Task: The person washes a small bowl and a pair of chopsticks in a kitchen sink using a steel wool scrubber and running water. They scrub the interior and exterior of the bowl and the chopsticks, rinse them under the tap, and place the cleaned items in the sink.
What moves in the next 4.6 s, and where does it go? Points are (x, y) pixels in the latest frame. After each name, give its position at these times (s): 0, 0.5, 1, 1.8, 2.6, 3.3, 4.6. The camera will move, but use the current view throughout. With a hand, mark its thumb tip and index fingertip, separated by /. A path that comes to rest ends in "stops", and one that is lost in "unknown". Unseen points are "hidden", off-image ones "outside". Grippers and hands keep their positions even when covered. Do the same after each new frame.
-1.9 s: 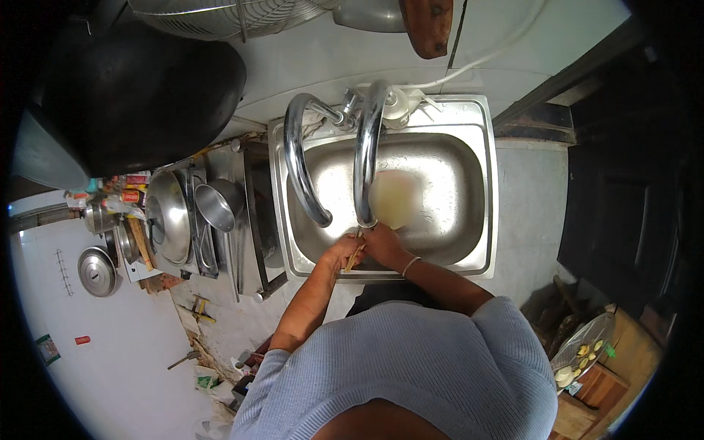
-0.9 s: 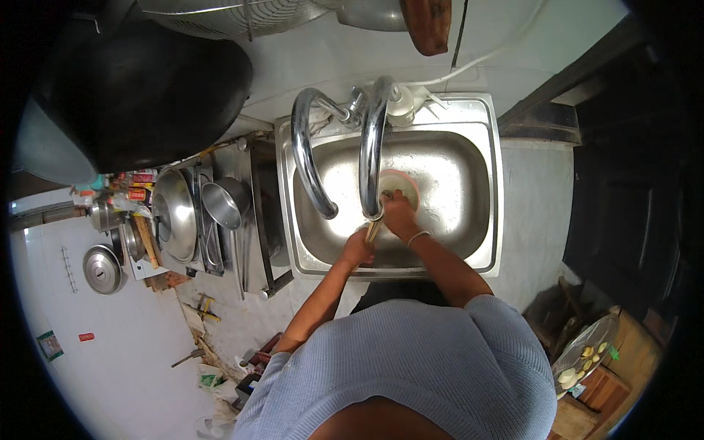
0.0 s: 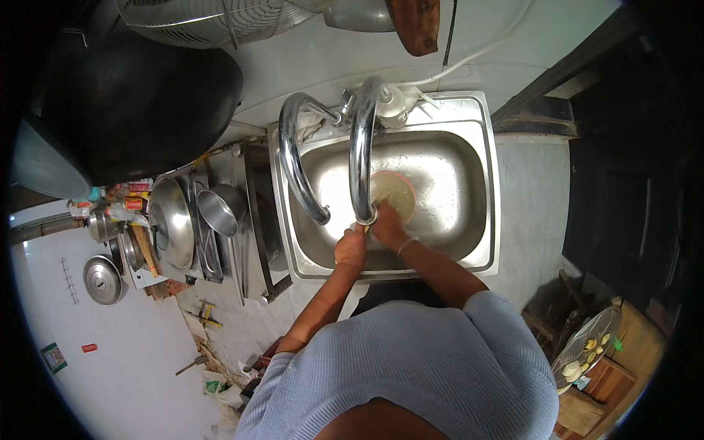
bunch of chopsticks: (363, 225) (361, 238) (373, 217) (359, 233) (354, 228) (345, 231) (360, 233)
steel wool scrubber: hidden hidden hidden (378, 204) (371, 195) (363, 199) (377, 216)
left hand: (361, 234)/(357, 227) (364, 237)/(363, 242) (370, 234)/(369, 243) (359, 249)/(367, 255) (364, 244)/(363, 247) (361, 251)/(356, 254) (357, 238)/(367, 250)
right hand: (370, 218)/(371, 216) (379, 199)/(379, 198) (369, 212)/(377, 219) (375, 184)/(369, 174) (368, 189)/(365, 179) (366, 176)/(384, 159) (378, 208)/(363, 202)

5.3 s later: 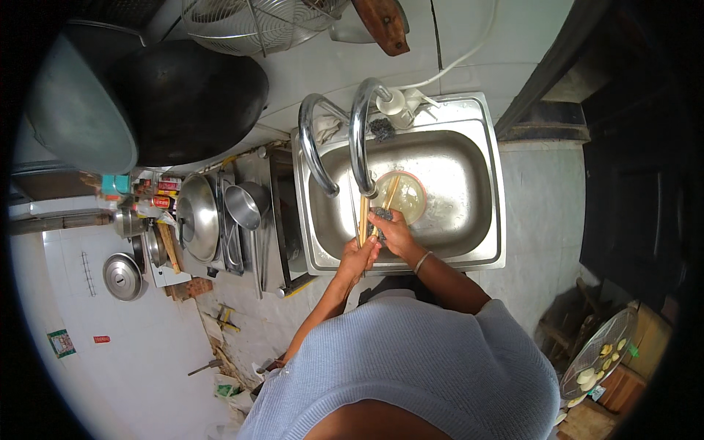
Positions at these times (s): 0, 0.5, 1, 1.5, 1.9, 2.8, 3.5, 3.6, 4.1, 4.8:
bunch of chopsticks: (367, 225) (366, 228) (350, 236) (353, 230) (374, 234) (364, 231) (346, 244) (343, 247) (330, 245) (373, 206)
steel wool scrubber: (380, 217) (385, 200) (407, 193) (392, 196) hidden hidden hidden hidden hidden (404, 213)
left hand: (375, 237)/(378, 247) (370, 246)/(370, 256) (359, 256)/(356, 260) (360, 252)/(357, 255) (373, 245)/(368, 248) (357, 253)/(360, 257) (348, 266)/(345, 269) (347, 267)/(347, 274) (349, 261)/(348, 271) (389, 212)/(388, 218)
right hand: (372, 214)/(370, 211) (384, 186)/(386, 191) (398, 187)/(401, 183) (386, 203)/(390, 195) (371, 210)/(374, 203) (387, 199)/(392, 193) (387, 204)/(388, 195) (395, 215)/(394, 206) (402, 225)/(401, 212) (402, 225)/(401, 222)

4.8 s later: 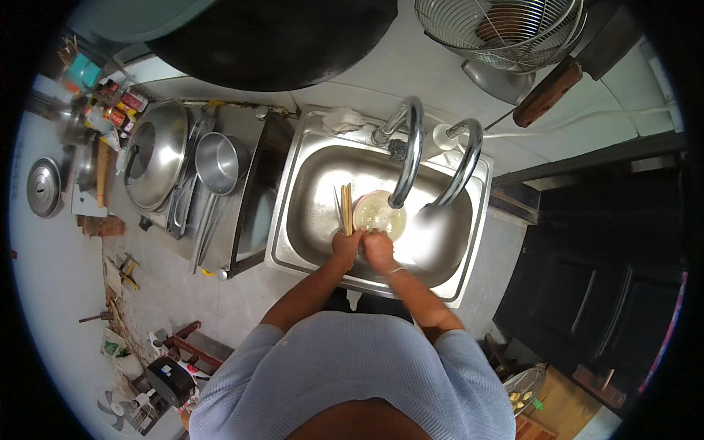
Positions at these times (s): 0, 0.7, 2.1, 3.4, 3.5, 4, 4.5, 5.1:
bunch of chopsticks: (347, 214) (347, 199) (344, 202) (341, 195) (341, 190) (343, 210) (292, 208) (300, 200)
steel wool scrubber: (374, 232) (376, 234) hidden (420, 229) (410, 236) (393, 233) hidden hidden
small cream bowl with pink rim: (380, 216) (375, 217) (372, 227) (376, 212) (375, 212) (361, 198) (330, 211) (334, 210)
left hand: (361, 226)/(356, 231) (355, 224)/(348, 219) (349, 235)/(343, 227) (355, 221)/(352, 219) (347, 218)/(346, 212) (328, 213)/(327, 211) (314, 230)/(310, 226) (313, 225)/(308, 223)
right hand: (368, 243)/(368, 239) (379, 239)/(379, 236) (393, 188)/(397, 184) (412, 223)/(415, 222) (404, 232)/(407, 229) (392, 239)/(397, 226) (363, 241)/(365, 226) (392, 242)/(392, 242)

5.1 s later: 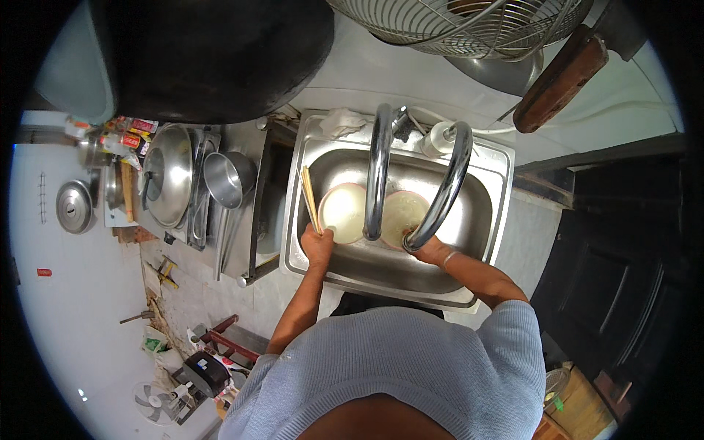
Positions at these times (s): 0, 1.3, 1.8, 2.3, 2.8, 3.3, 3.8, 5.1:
bunch of chopsticks: (311, 206) (355, 194) (374, 192) (347, 188) (333, 206) (346, 224) (360, 221) hidden
small cream bowl with pink rim: (347, 213) (370, 220) (390, 223) (372, 225) stops
small cream bowl with pink rim: (405, 219) (441, 225) (442, 226) (442, 226) (439, 225) (435, 225) (430, 228) (361, 230)
left hand: (326, 230)/(322, 227) (347, 226)/(342, 222) (364, 224)/(361, 216) (344, 227)/(342, 221) (341, 226)/(333, 222) (338, 241)/(329, 239) (342, 241)/(336, 229) (342, 233)/(344, 225)
right hand: (409, 242)/(410, 242) (425, 217)/(425, 211) (397, 228)/(396, 220) (400, 254)/(401, 248) (424, 238)/(428, 232) (433, 242)/(434, 234) (425, 252)/(426, 248) (378, 258)/(368, 253)

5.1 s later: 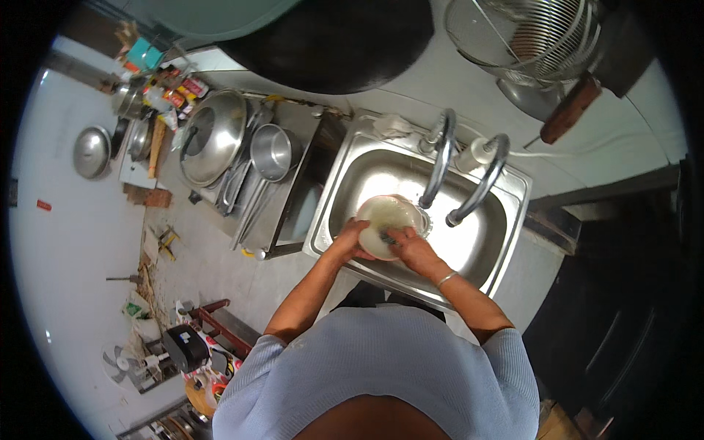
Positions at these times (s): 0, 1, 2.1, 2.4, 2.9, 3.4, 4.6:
bunch of chopsticks: hidden (396, 222) (381, 223) (377, 221) (368, 222) (355, 223) (385, 228)
steel wool scrubber: (387, 235) (419, 246) (449, 270) (429, 271) (390, 255) (390, 256) (461, 274)
small cream bowl with pink rim: (394, 222) (394, 222) (394, 222) (394, 222) (390, 222) (388, 225) (454, 240)
small cream bowl with pink rim: (389, 225) (374, 220) (451, 238) (448, 240) (449, 239) (449, 239) hidden
left hand: (371, 225)/(372, 220) (370, 239)/(365, 204) (373, 232)/(361, 215) (364, 235)/(357, 228) (362, 243)/(363, 241) (349, 242)/(356, 241) (378, 239)/(384, 239)
right hand: (399, 254)/(391, 249) (410, 250)/(416, 246) (455, 255)/(454, 253) (441, 253)/(436, 259) (391, 236)/(392, 235) (392, 241)/(391, 232) (467, 255)/(470, 255)

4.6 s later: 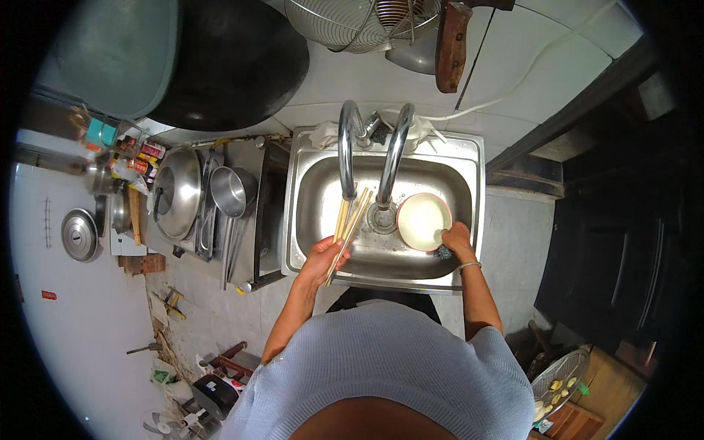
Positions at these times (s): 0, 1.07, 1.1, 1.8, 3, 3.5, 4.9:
bunch of chopsticks: (345, 230) (348, 233) (349, 233) (377, 230) (401, 235) (395, 231) (407, 225)
steel wool scrubber: (443, 252) (393, 221) (396, 222) (445, 222) (408, 220) hidden (416, 206)
chrome gooseneck spout on white tap: (397, 144) (397, 143) (401, 143) (418, 150) stops
left hand: (342, 242)/(350, 241) (357, 242)/(357, 238) (358, 243)/(357, 238) (383, 249)/(384, 247) (410, 236)/(411, 243) (402, 233)/(403, 239) (402, 240)/(411, 243)
right hand: (443, 231)/(448, 231) (388, 209)/(383, 192) (391, 209)/(388, 194) (451, 207)/(454, 195) (403, 223)/(405, 211) (402, 223)/(399, 211) (414, 186)/(415, 174)

